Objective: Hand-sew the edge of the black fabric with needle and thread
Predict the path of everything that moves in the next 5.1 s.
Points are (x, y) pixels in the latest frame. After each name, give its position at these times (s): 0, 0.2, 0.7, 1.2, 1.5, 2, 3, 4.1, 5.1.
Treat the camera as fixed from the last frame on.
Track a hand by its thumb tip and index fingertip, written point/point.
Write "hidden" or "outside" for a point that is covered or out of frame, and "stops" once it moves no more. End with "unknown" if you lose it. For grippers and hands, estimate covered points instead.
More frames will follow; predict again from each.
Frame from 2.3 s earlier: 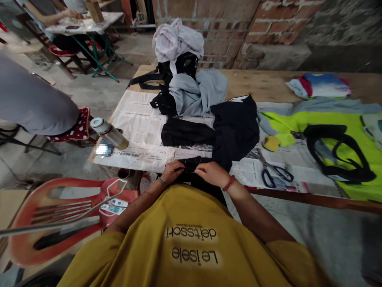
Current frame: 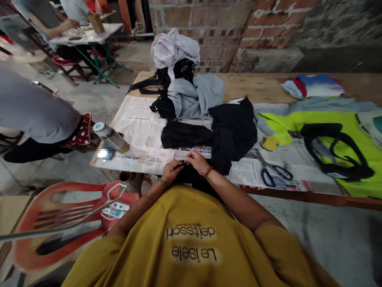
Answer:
black fabric garment: (223, 140) (223, 140) (222, 140) (223, 140) (222, 149) (222, 141) stops
needle and thread: (185, 162) (185, 162) (186, 155) (186, 151) (202, 134) (217, 121) (203, 165) (189, 171) (185, 169)
left hand: (182, 166)/(184, 165) (183, 167)/(184, 166) (183, 168)/(184, 166) (183, 167)/(184, 166) (182, 167)/(184, 167) (182, 168)/(183, 167) (183, 163)/(186, 159) (179, 175)/(184, 174) (181, 176)/(185, 174)
right hand: (186, 159)/(187, 159) (184, 159)/(186, 158) (186, 149)/(188, 149) (188, 154)/(184, 157) (204, 131)/(199, 133) (222, 112)/(215, 113) (204, 166)/(204, 168) (193, 171)/(189, 171) (185, 168)/(184, 169)

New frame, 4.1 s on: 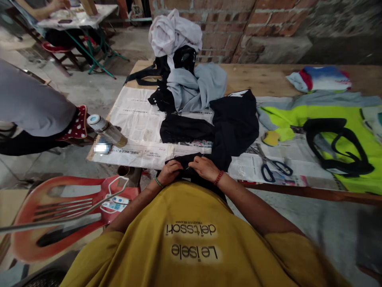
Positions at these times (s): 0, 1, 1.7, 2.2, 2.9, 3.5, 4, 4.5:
needle and thread: (189, 166) (185, 164) (192, 160) (198, 157) (185, 163) (180, 159) (184, 146) hidden
left hand: (179, 170)/(184, 170) (180, 171)/(185, 169) (180, 165)/(185, 164) (183, 161)/(182, 164) (183, 162)/(183, 166) (180, 160)/(181, 162) (182, 161)/(184, 160) (181, 162)/(182, 164)
right hand: (193, 166)/(189, 166) (185, 163)/(184, 164) (185, 161)/(185, 165) (199, 156)/(197, 157) (186, 165)/(184, 165) (183, 161)/(180, 163) (183, 142)/(183, 143) (178, 148)/(174, 149)

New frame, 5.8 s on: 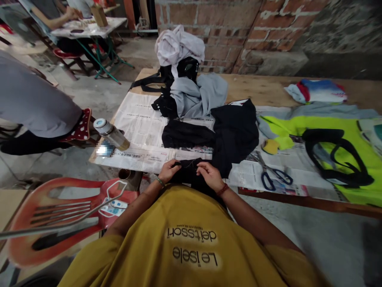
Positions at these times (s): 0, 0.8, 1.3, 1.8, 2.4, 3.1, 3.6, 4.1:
needle and thread: (197, 167) (204, 162) (183, 170) (183, 170) (182, 169) (183, 168) (182, 165) (180, 163)
right hand: (200, 167)/(199, 165) (206, 163)/(203, 161) (185, 174)/(182, 175) (184, 173)/(183, 175) (184, 171)/(183, 174) (183, 170)/(183, 174) (196, 157)/(195, 151) (181, 162)/(180, 164)

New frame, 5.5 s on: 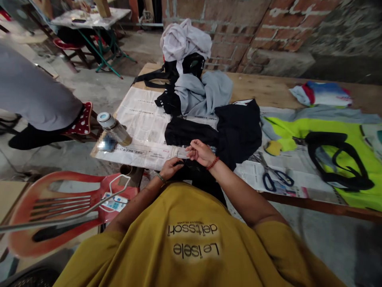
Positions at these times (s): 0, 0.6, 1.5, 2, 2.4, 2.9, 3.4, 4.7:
black fabric garment: (227, 141) (225, 149) (228, 140) stops
needle and thread: (189, 148) (213, 132) (196, 154) (188, 165) (185, 163) (184, 162) hidden (185, 162)
right hand: (190, 141)/(192, 144) (213, 128)/(210, 126) (194, 160)/(190, 160) (191, 165)/(187, 165) (191, 164)/(183, 164) (184, 160)/(185, 164) stops

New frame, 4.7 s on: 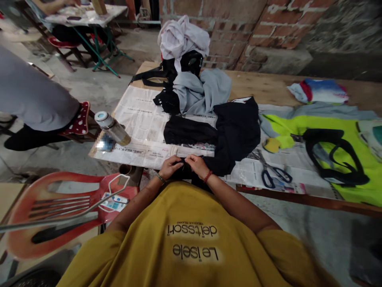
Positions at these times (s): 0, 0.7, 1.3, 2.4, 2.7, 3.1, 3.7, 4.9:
black fabric garment: (226, 139) (227, 139) (228, 139) (227, 138) (227, 138) (224, 147) (227, 139) (229, 140)
needle and thread: (184, 161) (187, 171) (185, 163) hidden hidden (211, 128) (235, 115) (263, 110)
right hand: (185, 159)/(186, 163) (185, 178)/(189, 182) (187, 164)/(184, 165) (177, 148)/(176, 148) (181, 142)/(179, 141) (213, 126)/(206, 125) (238, 110)/(233, 107) (282, 95)/(286, 95)

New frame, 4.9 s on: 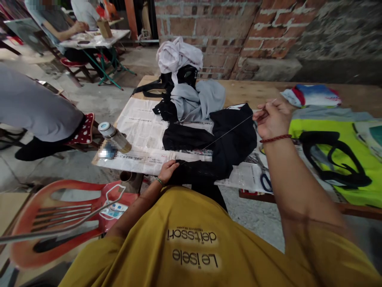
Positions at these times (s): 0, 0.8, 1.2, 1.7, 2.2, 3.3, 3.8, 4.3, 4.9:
needle and thread: (251, 116) (235, 166) (226, 166) (232, 167) (237, 160) hidden hidden hidden hidden
left hand: (179, 164)/(173, 169) (178, 161)/(175, 166) (173, 158)/(171, 161) (182, 166)/(183, 166) (178, 161)/(184, 162) (191, 174)/(189, 175) (192, 174)/(191, 176) (197, 171)/(195, 171) (194, 170)/(194, 170)
right hand: (265, 103)/(269, 102) (240, 165)/(236, 163) (233, 172)/(226, 168) (238, 169)/(235, 168) (244, 163)/(240, 160) unknown

